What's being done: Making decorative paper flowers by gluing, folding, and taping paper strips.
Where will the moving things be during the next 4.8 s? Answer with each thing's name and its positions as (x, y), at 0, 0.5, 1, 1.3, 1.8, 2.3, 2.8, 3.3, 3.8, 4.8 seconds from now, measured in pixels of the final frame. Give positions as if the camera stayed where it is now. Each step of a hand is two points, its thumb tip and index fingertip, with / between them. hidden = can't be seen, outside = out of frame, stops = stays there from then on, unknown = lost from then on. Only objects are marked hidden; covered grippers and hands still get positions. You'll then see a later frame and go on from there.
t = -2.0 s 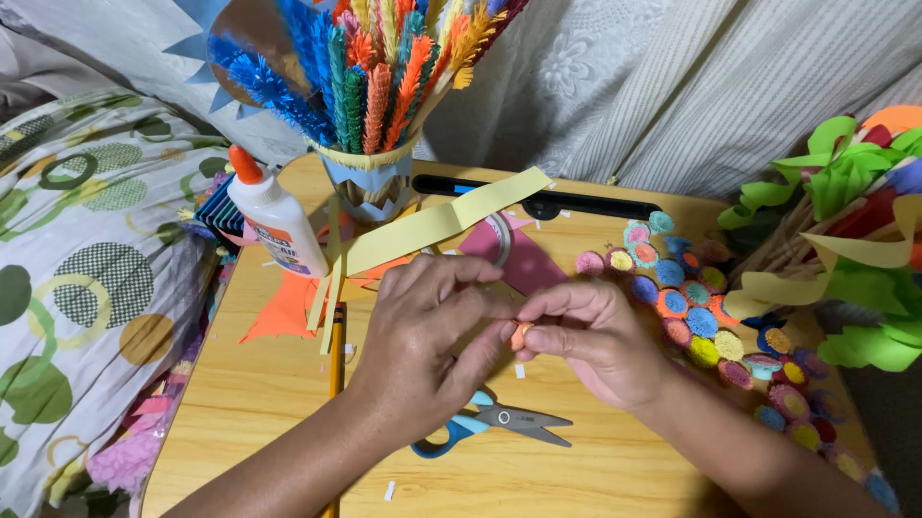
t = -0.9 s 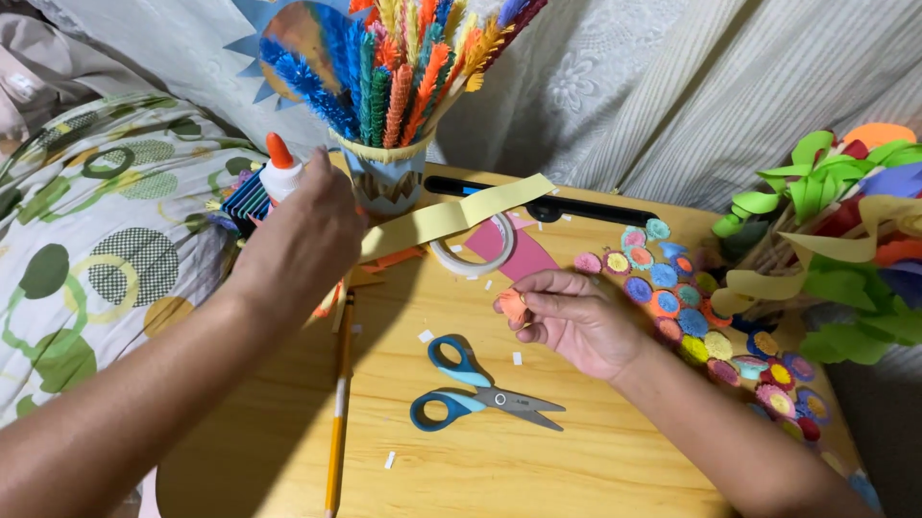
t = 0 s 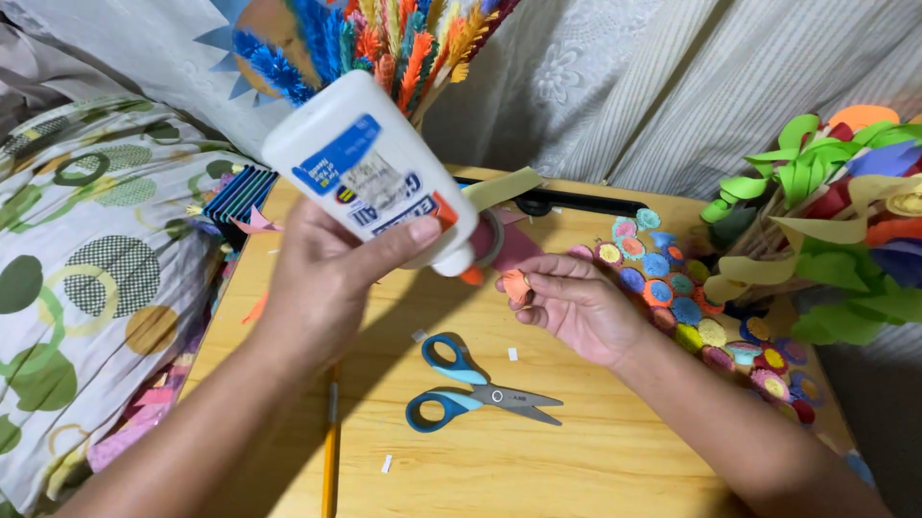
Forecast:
white glue bottle with orange cap: (373, 176) (393, 188) (386, 192) (379, 190) (375, 191) (372, 193) (373, 195) (369, 205) (369, 207) (267, 211)
orange fringed paper flower with yellow center: (516, 286) (512, 295) (510, 300) (508, 304) (504, 307) (501, 304) stops
left hand: (434, 233)/(425, 196) (435, 238)/(430, 214) (438, 244)/(433, 221) (436, 245)/(431, 225) (427, 239)/(417, 218) (425, 239)/(416, 218) (428, 240)/(421, 218) (443, 256)/(434, 227) (437, 251)/(423, 220) (291, 201)/(287, 206)
right hand: (534, 284)/(521, 268) (529, 291)/(509, 270) (532, 297)/(510, 273) (531, 303)/(512, 278) (528, 310)/(510, 285) (527, 311)/(511, 284) (525, 309)/(508, 283) (526, 308)/(510, 282) (522, 309)/(504, 284) (519, 308)/(501, 290)

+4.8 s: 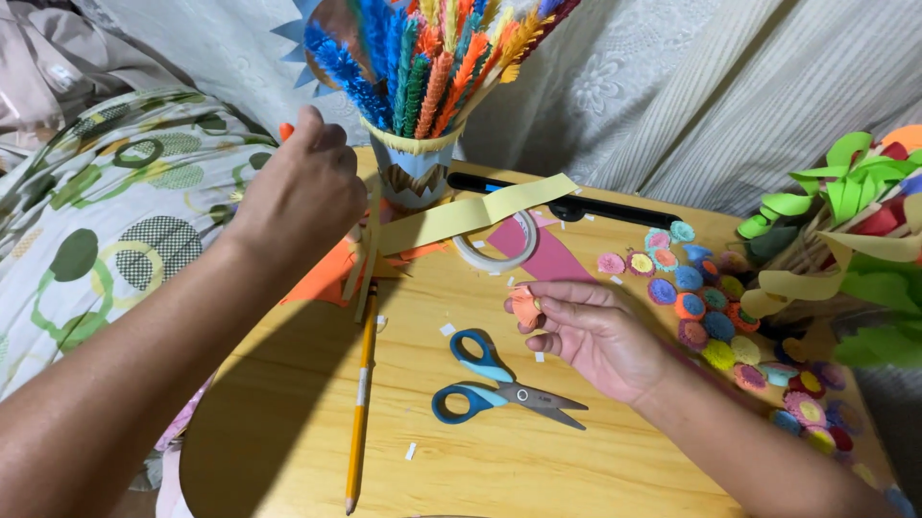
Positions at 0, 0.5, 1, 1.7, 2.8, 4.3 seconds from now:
white glue bottle with orange cap: (314, 194) (337, 193) (340, 170) stops
orange fringed paper flower with yellow center: (524, 305) (534, 310) (534, 306) (538, 318) (533, 302) (554, 293)
left hand: (333, 189)/(328, 194) (327, 180)/(336, 183) (354, 214)/(373, 194) (551, 332)/(558, 300) (522, 294)/(533, 284) (516, 325)/(533, 306)
right hand: (547, 310)/(530, 290) (556, 309)/(538, 290) (557, 315)/(535, 278) (561, 315)/(559, 230) (550, 308)/(548, 238) (564, 315)/(569, 289)

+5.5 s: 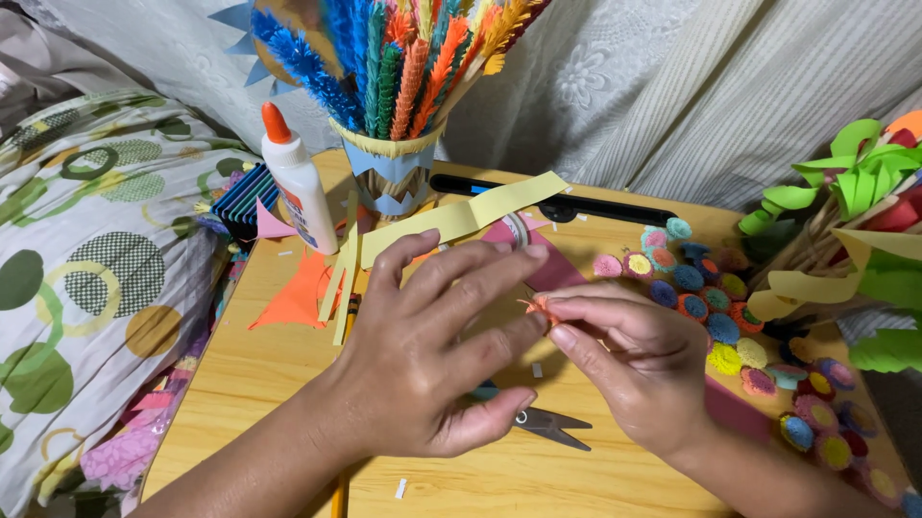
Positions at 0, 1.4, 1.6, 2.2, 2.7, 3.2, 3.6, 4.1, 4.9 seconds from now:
orange fringed paper flower with yellow center: (542, 309) (549, 317) (554, 319) (556, 323) (545, 318) (554, 309) (556, 307) (551, 312) (549, 316)
left hand: (534, 390)/(535, 335) (528, 373)/(540, 322) (529, 367)/(544, 311) (536, 378)/(552, 321) (544, 400)/(566, 342) (548, 392)/(569, 326) (549, 396)/(553, 335) (553, 388)/(547, 323) (554, 395)/(555, 343)
right hand: (554, 330)/(548, 311) (566, 324)/(559, 304) (566, 321)/(560, 303) (570, 320)/(559, 309) (565, 322)/(561, 315) (572, 316)/(568, 309) (568, 320)/(565, 313) (564, 326)/(559, 319) (563, 329)/(558, 322)

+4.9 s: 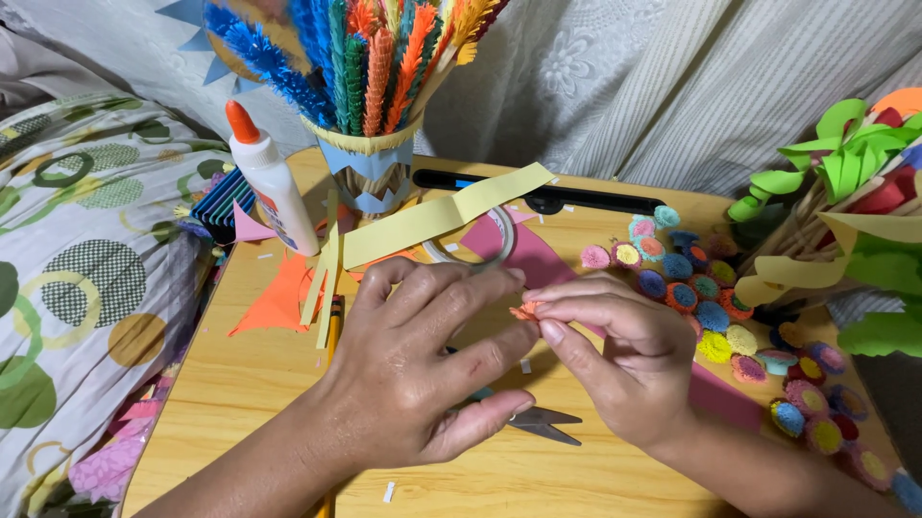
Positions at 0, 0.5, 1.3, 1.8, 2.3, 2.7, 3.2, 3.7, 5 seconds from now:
orange fringed paper flower with yellow center: (527, 311) (527, 316) (514, 346) (513, 351) (512, 345) (503, 343) (516, 351) (501, 336) (514, 347)
left hand: (531, 392)/(533, 339) (529, 388)/(524, 337) (514, 361)/(514, 344) (503, 339)/(501, 344) (504, 358)/(504, 329) (507, 364)/(503, 333) (502, 336)/(498, 328) (510, 352)/(508, 319) (500, 332)/(498, 339)
right hand: (545, 323)/(539, 316) (546, 323)/(535, 316) (523, 355)/(516, 344) (522, 347)/(517, 340) (527, 336)/(518, 338) (521, 346)/(512, 338) (527, 337)/(515, 338) (519, 346)/(508, 340) (531, 343)/(516, 322)

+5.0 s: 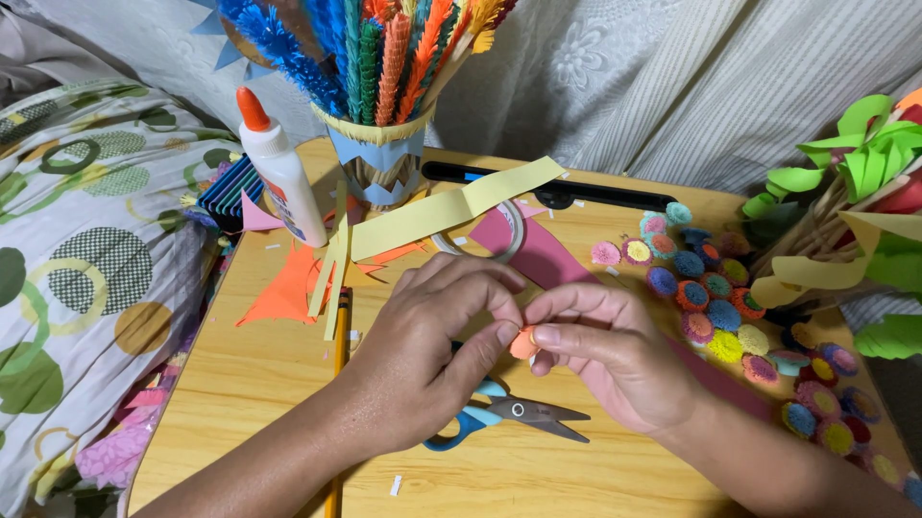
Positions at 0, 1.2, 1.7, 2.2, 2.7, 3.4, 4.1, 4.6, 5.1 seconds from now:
orange fringed paper flower with yellow center: (524, 342) (530, 329) (539, 319) (541, 313) (546, 311) (522, 299) (520, 308) (516, 313) (512, 306)
left hand: (512, 327)/(510, 334) (523, 321)/(522, 327) (513, 329)/(543, 310) (516, 341)/(546, 315) (531, 356)/(541, 314) (515, 323)/(504, 292) (509, 316)/(512, 312) (502, 330)/(501, 316) (511, 323)/(495, 308)
right hand: (541, 338)/(525, 317) (545, 323)/(530, 300) (557, 309)/(541, 291) (559, 310)/(546, 290) (560, 310)/(549, 290) (544, 319)/(540, 292) (534, 328)/(541, 308) (528, 328)/(547, 312) (525, 324)/(538, 302)

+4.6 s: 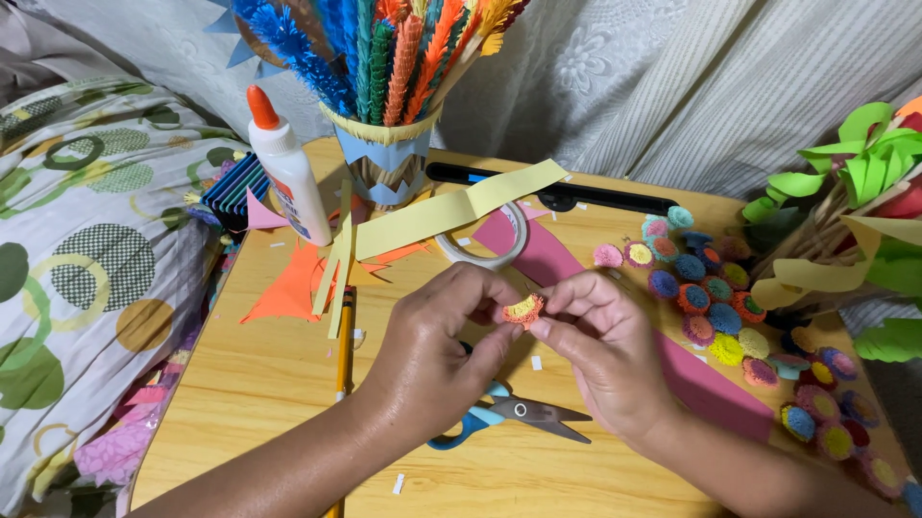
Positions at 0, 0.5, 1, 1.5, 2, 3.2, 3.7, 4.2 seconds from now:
orange fringed paper flower with yellow center: (523, 309) (520, 303) (524, 314) (524, 304) (518, 302) (518, 301) (518, 299) (532, 293)
left hand: (510, 326)/(510, 311) (519, 319)/(503, 304) (523, 324)/(513, 321) (463, 277)/(488, 303) (482, 301)/(476, 311) (517, 329)/(518, 293) (517, 326)/(514, 292) (481, 271)/(490, 311)
right hand: (533, 325)/(553, 309) (532, 321)/(545, 298) (517, 335)/(536, 315) (528, 314)/(532, 306) (522, 311)/(523, 297) (528, 316)/(530, 296) (528, 312)/(533, 291) (530, 310)/(540, 289)

